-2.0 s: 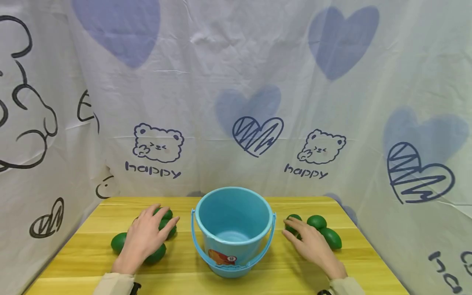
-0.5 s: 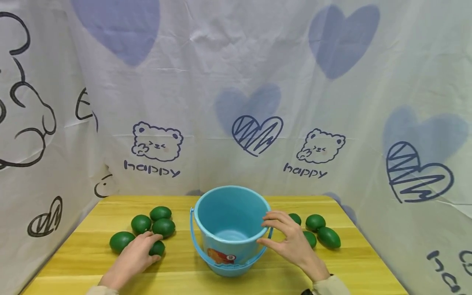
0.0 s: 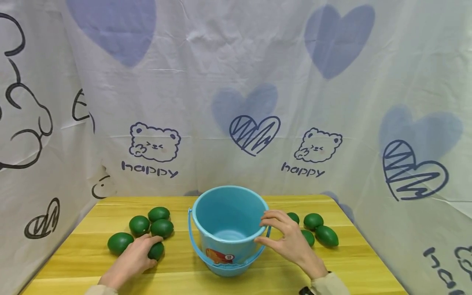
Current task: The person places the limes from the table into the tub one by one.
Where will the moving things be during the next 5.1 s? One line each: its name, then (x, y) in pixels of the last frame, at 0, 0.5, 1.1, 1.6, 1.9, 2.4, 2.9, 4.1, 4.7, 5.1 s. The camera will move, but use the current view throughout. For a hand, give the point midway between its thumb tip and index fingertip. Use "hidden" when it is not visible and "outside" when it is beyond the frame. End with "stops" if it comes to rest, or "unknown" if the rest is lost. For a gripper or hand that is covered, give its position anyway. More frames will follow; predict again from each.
green lime: (155, 251) (155, 242) (159, 227) (165, 209) (172, 203) (184, 199) (199, 207) (202, 213) (207, 223) (236, 248)
left hand: (163, 246) (167, 236) (172, 219) (176, 201) (182, 196) (195, 193) (208, 199) (212, 203) stops

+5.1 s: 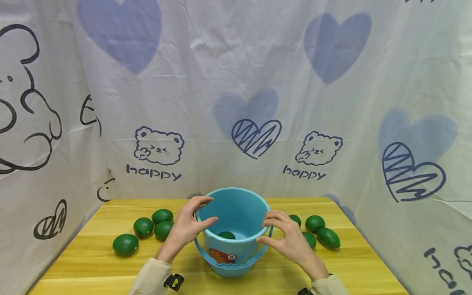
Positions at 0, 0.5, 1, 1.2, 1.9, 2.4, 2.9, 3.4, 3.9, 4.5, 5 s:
left hand: (216, 206) (215, 206) (196, 207) (189, 207) (168, 214) (153, 212) (141, 220) (135, 228) (139, 231) (142, 236) (144, 233)

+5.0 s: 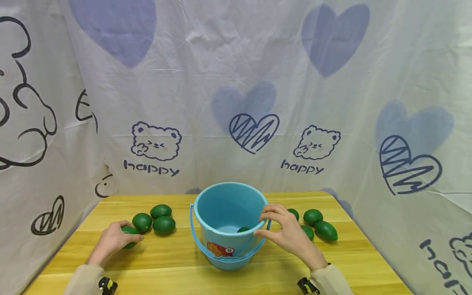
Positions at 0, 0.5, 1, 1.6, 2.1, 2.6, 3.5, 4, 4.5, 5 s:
green lime: (129, 237) (135, 225) (142, 216) (154, 210) (165, 205) (178, 200) (199, 202) (204, 203) stops
left hand: (143, 229) (149, 221) (156, 209) (169, 201) (178, 194) (190, 190) (211, 195) (214, 196) stops

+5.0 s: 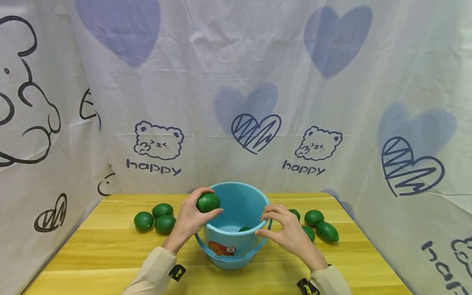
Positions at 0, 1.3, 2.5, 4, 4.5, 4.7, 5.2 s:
green lime: (208, 203) (223, 225) stops
left hand: (218, 198) (211, 196) (176, 196) (148, 209) stops

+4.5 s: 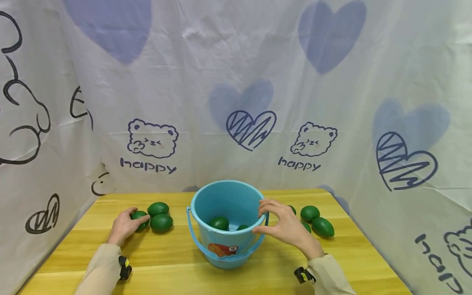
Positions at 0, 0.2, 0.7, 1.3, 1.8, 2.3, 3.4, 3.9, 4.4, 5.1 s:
green lime: (140, 220) (140, 220) (141, 220) (138, 220) (133, 214) (141, 202) (167, 192) (181, 190) (200, 199) (206, 205)
left hand: (146, 208) (146, 208) (147, 209) (145, 209) (145, 203) (153, 193) (181, 185) (191, 186) (208, 195) (214, 199)

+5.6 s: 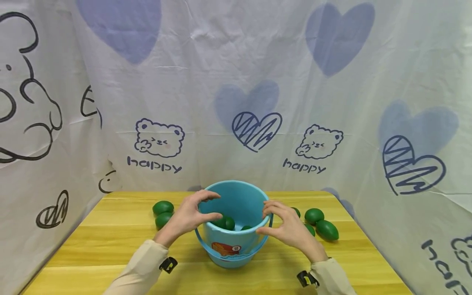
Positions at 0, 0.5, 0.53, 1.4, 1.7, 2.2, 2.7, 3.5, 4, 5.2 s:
green lime: (162, 221) (162, 221) (162, 221) (162, 221) (162, 221) (162, 221) (162, 221) (162, 221) (173, 219) (175, 224)
left hand: (221, 204) (220, 204) (220, 204) (207, 195) (200, 193) (184, 191) (173, 199) (168, 209) (168, 211) (178, 216)

